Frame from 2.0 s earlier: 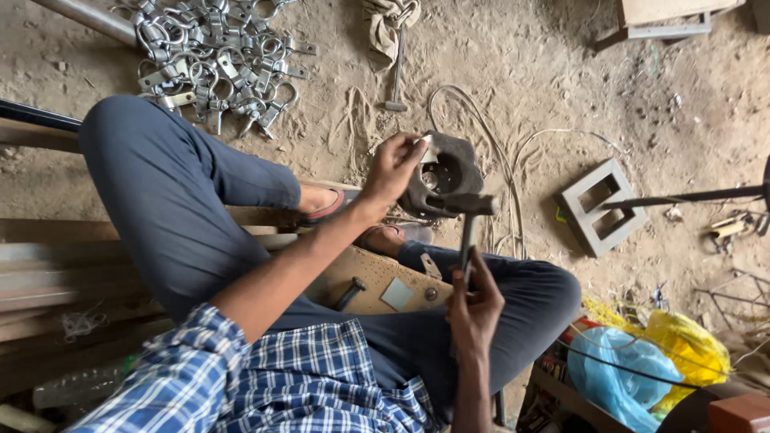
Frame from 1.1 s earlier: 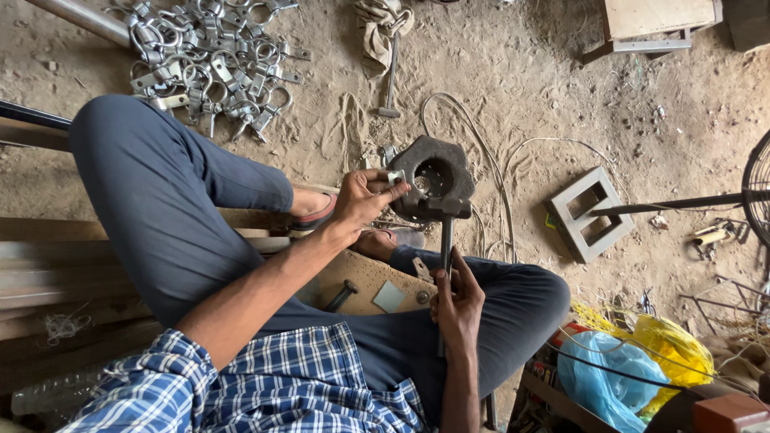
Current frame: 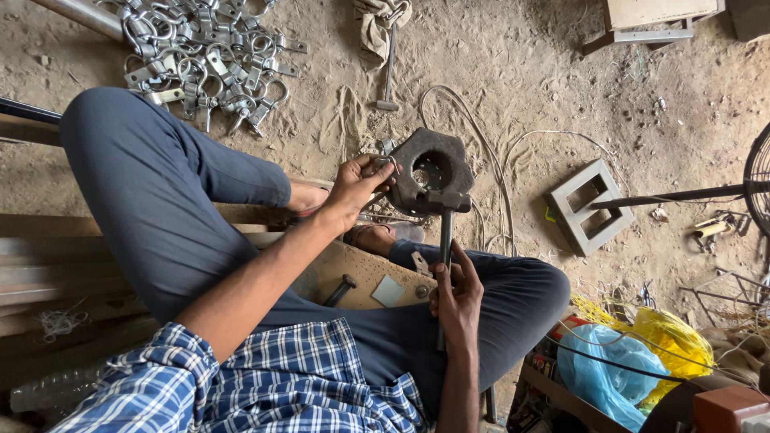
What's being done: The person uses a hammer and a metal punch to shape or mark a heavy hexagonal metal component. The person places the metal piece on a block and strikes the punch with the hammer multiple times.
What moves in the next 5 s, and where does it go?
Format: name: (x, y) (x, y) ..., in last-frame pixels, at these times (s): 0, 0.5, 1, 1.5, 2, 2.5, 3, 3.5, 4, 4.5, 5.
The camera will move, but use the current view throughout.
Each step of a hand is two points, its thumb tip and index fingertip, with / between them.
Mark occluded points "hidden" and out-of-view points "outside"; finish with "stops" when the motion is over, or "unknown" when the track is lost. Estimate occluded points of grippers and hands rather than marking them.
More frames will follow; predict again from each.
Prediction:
steel hammer: (446, 229) (447, 229) (448, 229) (448, 229) (448, 187) (420, 190) (469, 196) (474, 159) (454, 159) (452, 211) (442, 210)
small metal plate with hole: (380, 165) (375, 162) (391, 163) (408, 163) (408, 163) (408, 163) (408, 163) (398, 163) (385, 148) (373, 135) hidden
small metal plate with hole: hidden hidden hidden hidden (362, 155) (364, 149) (434, 132) (427, 138) (394, 106) hidden hidden
left hand: (391, 170)/(391, 166) (384, 168)/(384, 159) (394, 171)/(405, 168) (379, 160)/(389, 154) (354, 153)/(365, 139) (358, 149)/(368, 135) (429, 134)/(429, 125) (401, 158)/(395, 147) (407, 122)/(400, 114) (368, 123)/(373, 123) (329, 163)/(326, 177)
right hand: (439, 266)/(456, 241) (439, 268)/(456, 241) (439, 266)/(457, 239) (438, 266)/(458, 240) (437, 234)/(450, 208) (420, 231)/(430, 203) (453, 237)/(475, 213) (465, 205)/(480, 183) (451, 203)/(465, 176) (441, 251)/(455, 229) (434, 250)/(449, 228)

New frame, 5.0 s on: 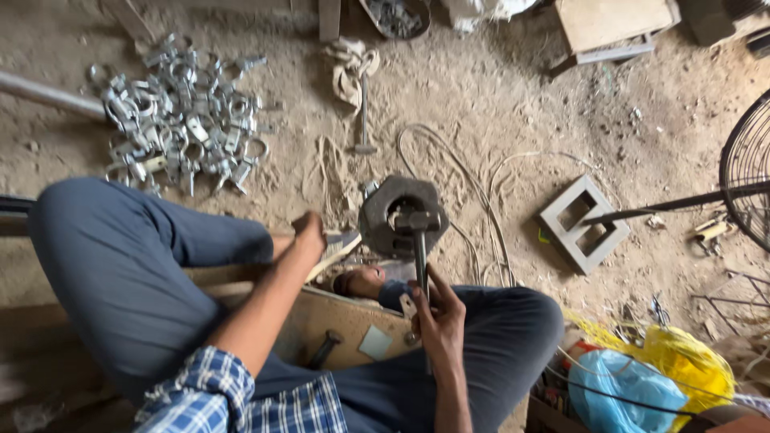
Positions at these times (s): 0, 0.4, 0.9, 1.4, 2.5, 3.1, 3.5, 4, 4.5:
steel hammer: (420, 248) (424, 248) (427, 249) (422, 241) (404, 245) (400, 243) (400, 241) (491, 288) outside
heavy hexagonal metal block: (402, 216) (402, 216) (402, 216) (409, 216) (392, 223) (391, 221) (399, 219) (423, 211) (414, 222)
left hand: (313, 207)/(313, 220) (324, 207)/(324, 214) (381, 49)/(360, 33) (371, 217)/(358, 201) (371, 226)/(363, 210) (370, 224)/(363, 207) (363, 214)/(369, 207) (408, 201)/(383, 180) (384, 202)/(367, 197)
right hand: (416, 289)/(430, 264) (417, 292)/(433, 265) (421, 294)/(434, 267) (414, 285)/(427, 258) (416, 260)/(441, 231) (401, 270)/(436, 227) (394, 268)/(417, 253) (483, 328)/(500, 303) outside

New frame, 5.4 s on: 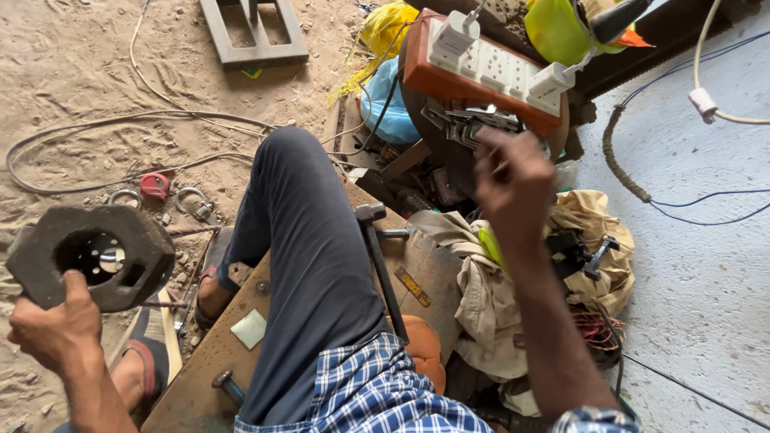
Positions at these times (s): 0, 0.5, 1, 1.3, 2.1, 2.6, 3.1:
heavy hexagonal metal block: (91, 256) (93, 254) (103, 254) (100, 251) (107, 253) (108, 244) (92, 252)
small metal plate with hole: hidden hidden hidden hidden (445, 117) (414, 113) (317, 176)
left hand: (71, 288)/(61, 299) (76, 279)/(64, 293) (83, 267)/(78, 285) (81, 266)/(76, 286) (87, 267)/(87, 290) (91, 257)/(85, 283) (90, 237)/(56, 231)
right hand: (478, 149)/(478, 137) (494, 120)/(492, 105) (499, 122)/(499, 105) (468, 122)/(474, 99) (447, 124)/(453, 109) (424, 106)/(422, 101) (332, 181)/(319, 165)

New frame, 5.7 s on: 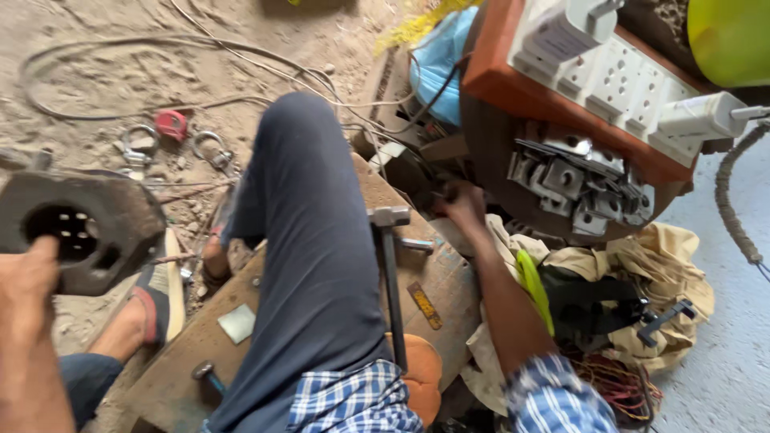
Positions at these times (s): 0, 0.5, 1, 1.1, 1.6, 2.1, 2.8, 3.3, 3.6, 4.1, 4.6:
heavy hexagonal metal block: (75, 232) (73, 260) (116, 180) stops
round-headed metal punch: (213, 380) (213, 380) (213, 380) (198, 364) (192, 341) outside (95, 264) (79, 275) (45, 275) (33, 275) (47, 267)
small metal plate with hole: (442, 197) (396, 192) (161, 196) (146, 196) (132, 171) (174, 300) hidden hidden hidden hidden hidden
left hand: (42, 264)/(5, 245) (58, 265)/outside (215, 296)/(200, 298) (246, 307)/(216, 310) (243, 315)/(225, 303) (146, 282)/(133, 274) (155, 202)/(153, 197) (154, 213)/(145, 213) stops
right hand: (440, 202)/(446, 197) (391, 195)/(393, 190) (165, 205)/(154, 193) (148, 205)/(136, 199) (146, 190)/(122, 168) (170, 297)/(143, 275) (180, 214)/(171, 188) (173, 215)/(164, 190) (142, 207)/(147, 159) (134, 207)/(136, 157) (141, 203)/(142, 154)

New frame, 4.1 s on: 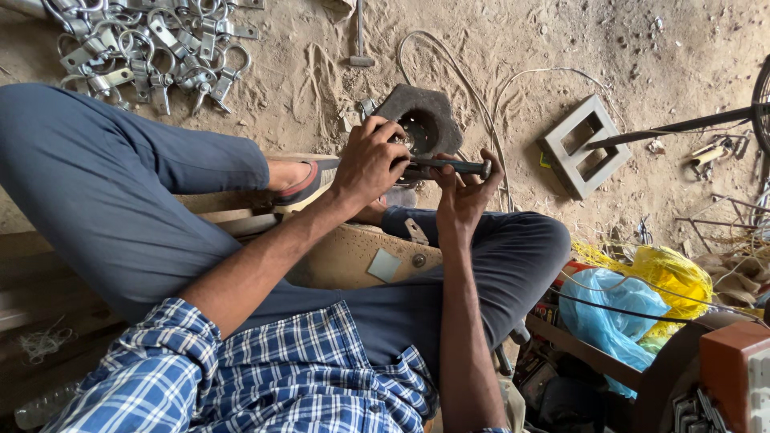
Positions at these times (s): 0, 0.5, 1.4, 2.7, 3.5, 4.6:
steel hammer: (517, 337) (517, 337) (531, 338) (527, 341) (557, 332) (525, 292)
round-headed metal punch: (452, 165) (449, 165) (468, 133) (515, 156) (509, 163) (502, 155)
left hand: (406, 164)/(401, 158) (406, 165)/(403, 158) (444, 159)/(441, 137) (447, 156)/(443, 135) (443, 162)/(445, 144) (444, 161)/(443, 144)
right hand: (447, 167)/(482, 151) (446, 167)/(479, 151) (529, 329)/(564, 330) (505, 348)/(511, 343) (539, 349)/(535, 330) (500, 306)/(505, 296)

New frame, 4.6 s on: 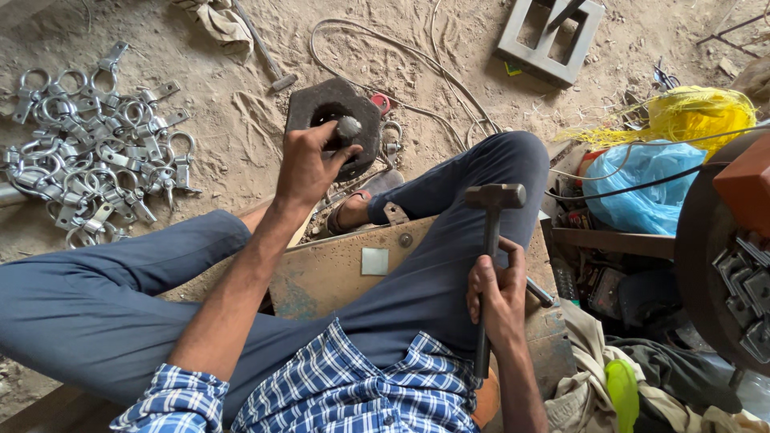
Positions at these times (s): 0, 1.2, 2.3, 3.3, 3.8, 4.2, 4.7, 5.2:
steel hammer: (491, 236) (420, 161) (376, 160) (509, 99) (374, 160) (391, 163) (387, 172) hidden
round-headed metal punch: (343, 132) (359, 144) (350, 142) (347, 149) (350, 147) (348, 146) (346, 152) (347, 141)
left hand: (362, 147)/(355, 131) (367, 153)/(356, 135) (362, 155)/(348, 139) (364, 165)/(346, 143) (363, 161)/(347, 143) (364, 159)/(347, 139) (363, 164)/(344, 142) (363, 155)/(347, 136)
right hand: (482, 258)/(489, 243) (404, 201)/(405, 157) (387, 196)/(373, 154) (471, 170)/(472, 152) (385, 193)/(388, 168) (402, 197)/(404, 197) (398, 206)/(403, 198) (420, 179)/(429, 155)

